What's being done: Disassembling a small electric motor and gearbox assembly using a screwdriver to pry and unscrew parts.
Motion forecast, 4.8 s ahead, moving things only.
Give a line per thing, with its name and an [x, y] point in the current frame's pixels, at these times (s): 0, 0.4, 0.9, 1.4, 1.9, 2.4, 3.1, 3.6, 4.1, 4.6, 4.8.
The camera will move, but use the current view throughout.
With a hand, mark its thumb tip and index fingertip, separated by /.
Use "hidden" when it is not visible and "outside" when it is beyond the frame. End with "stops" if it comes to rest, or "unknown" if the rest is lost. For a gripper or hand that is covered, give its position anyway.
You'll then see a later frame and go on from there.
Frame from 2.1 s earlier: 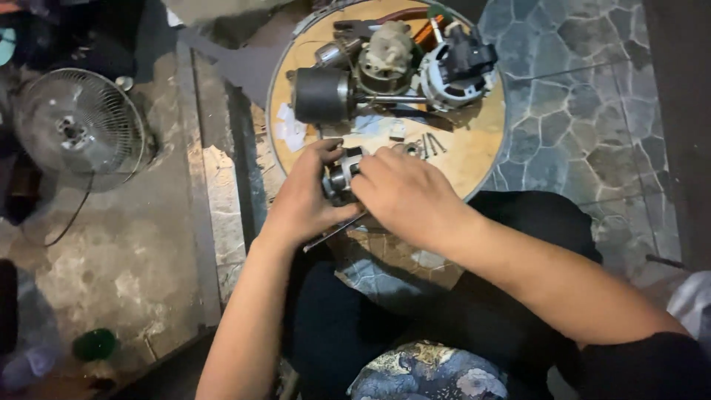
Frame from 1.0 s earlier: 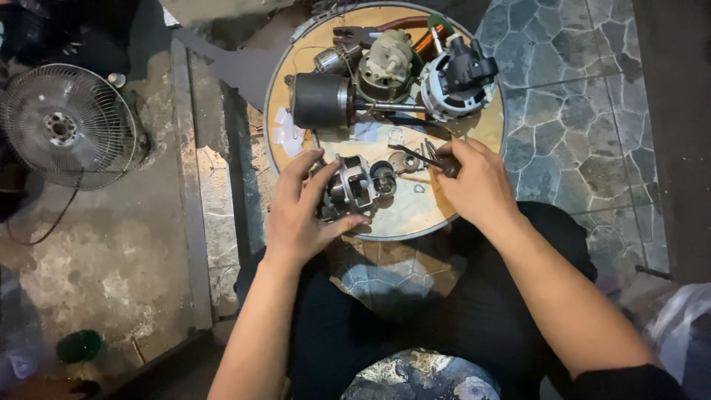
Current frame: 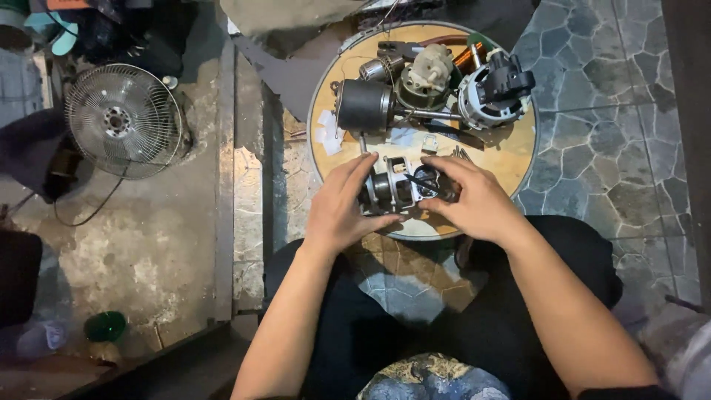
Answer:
dark-handled screwdriver: [430, 187] [438, 187] [444, 188] [453, 190] [453, 186] [452, 185] [462, 197] [463, 196] [460, 198] [465, 199] [467, 200]
silver motor housing with gearbox: [409, 183] [417, 181] [416, 182] [418, 183] [417, 181] [417, 181] [424, 192] stops
left hand: [395, 219]/[375, 154] [402, 218]/[379, 153] [401, 218]/[382, 152] [397, 225]/[381, 148] [395, 220]/[372, 156] [396, 219]/[371, 156] [399, 236]/[376, 167] [377, 208]/[382, 155] [385, 221]/[380, 163] [391, 217]/[389, 158] [390, 217]/[384, 163]
right hand: [424, 208]/[424, 161] [432, 210]/[437, 163] [433, 209]/[443, 166] [437, 202]/[441, 164] [436, 206]/[440, 167] [427, 208]/[437, 163] [435, 223]/[444, 172] [435, 215]/[448, 169] [434, 210]/[444, 166] [438, 207]/[452, 160] [439, 214]/[450, 169]

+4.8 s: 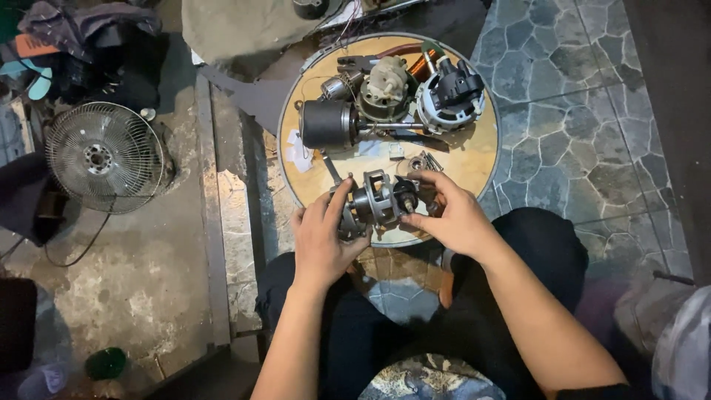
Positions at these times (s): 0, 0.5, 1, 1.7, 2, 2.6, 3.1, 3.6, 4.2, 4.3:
dark-handled screwdriver: [433, 204] [431, 209] [427, 209] [437, 204] [438, 193] [466, 182] [474, 191] [466, 188] [458, 185] [457, 184]
silver motor housing with gearbox: [389, 197] [388, 198] [388, 199] [398, 198] [401, 194] [419, 183] [422, 190] [419, 190] [412, 188] [412, 188]
motor end bracket with rotor shaft: [350, 211] [348, 214] [348, 213] [349, 209] [348, 209] [338, 204] [331, 216] [341, 204] [354, 193] [353, 195]
left hand: [361, 230]/[346, 178] [363, 233]/[344, 180] [364, 234]/[347, 182] [363, 234]/[343, 178] [365, 232]/[343, 177] [349, 237]/[328, 173] [345, 243]/[322, 172] [356, 239]/[320, 157] [381, 225]/[310, 182] [379, 227]/[309, 191]
right hand: [408, 221]/[414, 176] [407, 222]/[411, 174] [398, 229]/[399, 174] [412, 223]/[417, 172] [412, 218]/[417, 168] [431, 195]/[435, 173] [437, 203]/[440, 172] [438, 201]/[429, 185] [441, 202]/[423, 206] [442, 200]/[426, 204]

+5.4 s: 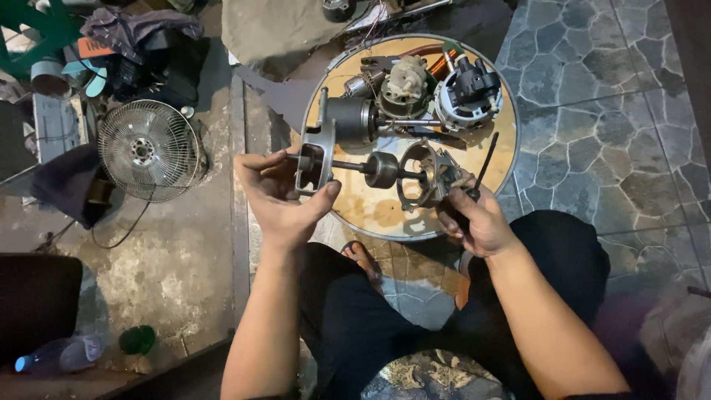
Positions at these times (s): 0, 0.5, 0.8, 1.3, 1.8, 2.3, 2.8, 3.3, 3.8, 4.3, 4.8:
dark-handled screwdriver: [481, 178] [512, 175] [502, 177] [487, 183] [446, 191] [423, 202] [397, 212] [443, 196] [454, 193] [437, 190] [458, 171]
silver motor housing with gearbox: [431, 176] [455, 166] [447, 170] [436, 178] [407, 196] [397, 201] [386, 205] [394, 204] [390, 202] [385, 202] [382, 204]
motor end bracket with rotor shaft: [328, 163] [332, 180] [333, 179] [336, 178] [332, 183] [327, 184] [313, 178] stops
left hand: [333, 185]/[275, 163] [331, 184]/[291, 191] [329, 184]/[303, 196] [345, 185]/[308, 192] [354, 203]/[315, 196] [342, 215]/[297, 194] [394, 239]/[364, 211] [413, 223]/[381, 183] [406, 218]/[376, 183] [400, 218]/[371, 185] [406, 223]/[366, 188]
right hand: [454, 192]/[453, 196] [481, 184]/[465, 176] [470, 191]/[463, 172] [453, 195]/[453, 169] [416, 208]/[425, 176] [408, 216]/[412, 177] [399, 224]/[399, 183] [454, 218]/[436, 185] [467, 210]/[456, 186] [442, 200]/[447, 180] [484, 184]/[491, 168]

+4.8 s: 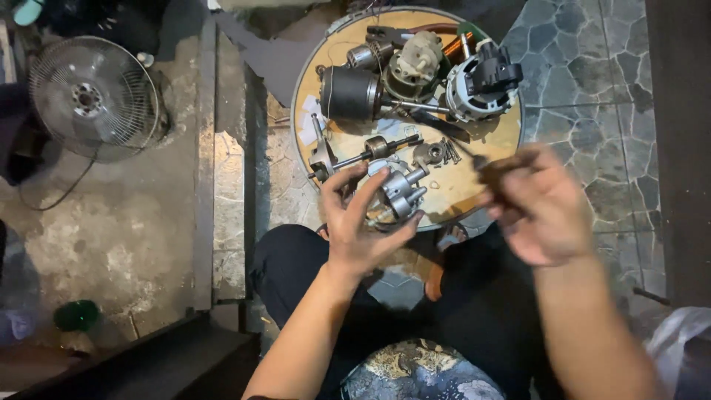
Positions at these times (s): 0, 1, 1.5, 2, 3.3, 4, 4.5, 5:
dark-handled screwdriver: [480, 164] [504, 168] [444, 200] [441, 193] [447, 219] [446, 215] [443, 179] [431, 180]
silver motor housing with gearbox: [396, 192] [424, 173] [391, 190] [353, 177] [368, 189] [366, 181] [366, 149] [330, 136]
left hand: [418, 215]/[382, 174] [426, 263]/[354, 127] [397, 212]/[379, 138] [343, 182]/[334, 135] [383, 197]/[361, 141] [381, 189]/[364, 140] [385, 157]/[380, 102] [327, 149]/[333, 81]
right hand: [509, 182]/[517, 165] [451, 199]/[461, 140] [414, 229]/[422, 151] [450, 217]/[438, 185] [469, 227]/[446, 215] [452, 236]/[447, 206] [458, 183]/[454, 180] [441, 201]/[436, 173]

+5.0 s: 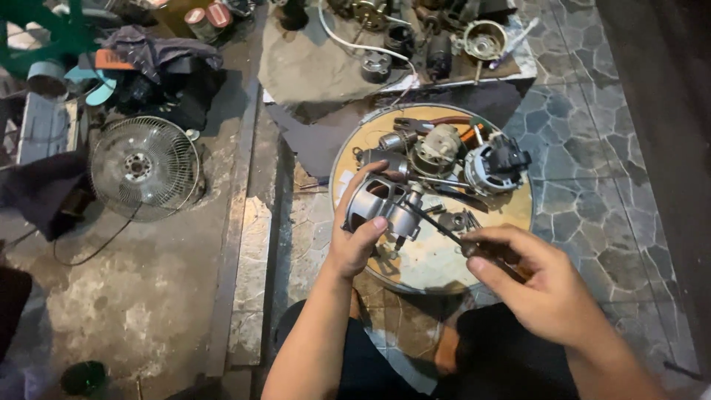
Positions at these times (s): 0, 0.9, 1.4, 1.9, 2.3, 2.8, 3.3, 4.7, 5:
dark-handled screwdriver: [464, 244] [451, 248] [450, 250] [441, 234] [457, 239] [439, 250] [441, 251] [451, 232] [444, 247]
silver motor housing with gearbox: [384, 208] [384, 202] [388, 206] [391, 207] [384, 201] [376, 201] [381, 204] [384, 200] [371, 196]
left hand: [384, 218]/[385, 166] [363, 196]/[382, 177] [372, 202]/[383, 178] [376, 197]/[389, 180] [365, 193]/[379, 168] [356, 194]/[371, 169] [361, 197]/[374, 171] [367, 190]/[376, 169] [350, 189]/[364, 164]
right hand: [475, 263]/[468, 239] [461, 259]/[445, 238] [459, 262]/[443, 241] [458, 254]/[445, 227] [468, 253]/[468, 220] [448, 262]/[434, 240] [448, 267]/[434, 241] [462, 248]/[458, 216] [450, 257]/[440, 240]

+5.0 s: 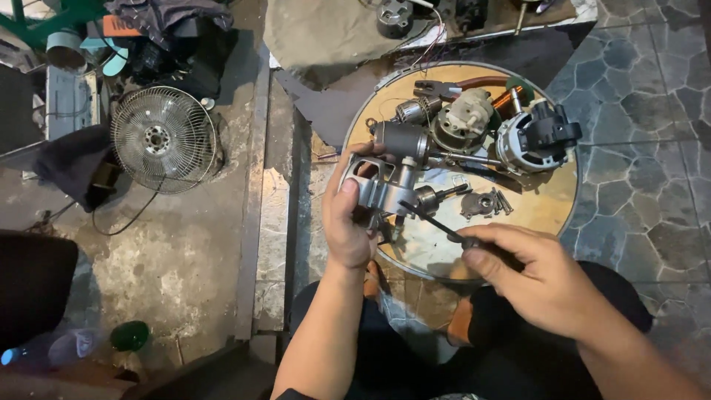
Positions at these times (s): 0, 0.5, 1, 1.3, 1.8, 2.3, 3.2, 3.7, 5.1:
dark-handled screwdriver: [467, 242] [456, 253] [455, 255] [454, 255] [455, 231] [462, 252] [462, 253] [468, 235] [466, 251]
silver motor housing with gearbox: [379, 189] [384, 195] [385, 199] stops
left hand: [354, 182]/[372, 148] [361, 194]/[374, 154] [364, 202]/[374, 161] [365, 199]/[374, 162] [369, 197]/[380, 162] [366, 193]/[379, 157] [369, 198]/[380, 163] stops
right hand: [473, 256]/[462, 232] [463, 268]/[450, 245] [468, 267]/[449, 252] [461, 271]/[448, 248] [484, 230]/[465, 226] [472, 269]/[461, 245] [468, 270]/[460, 243] [483, 230]/[484, 227] [469, 269]/[470, 243]

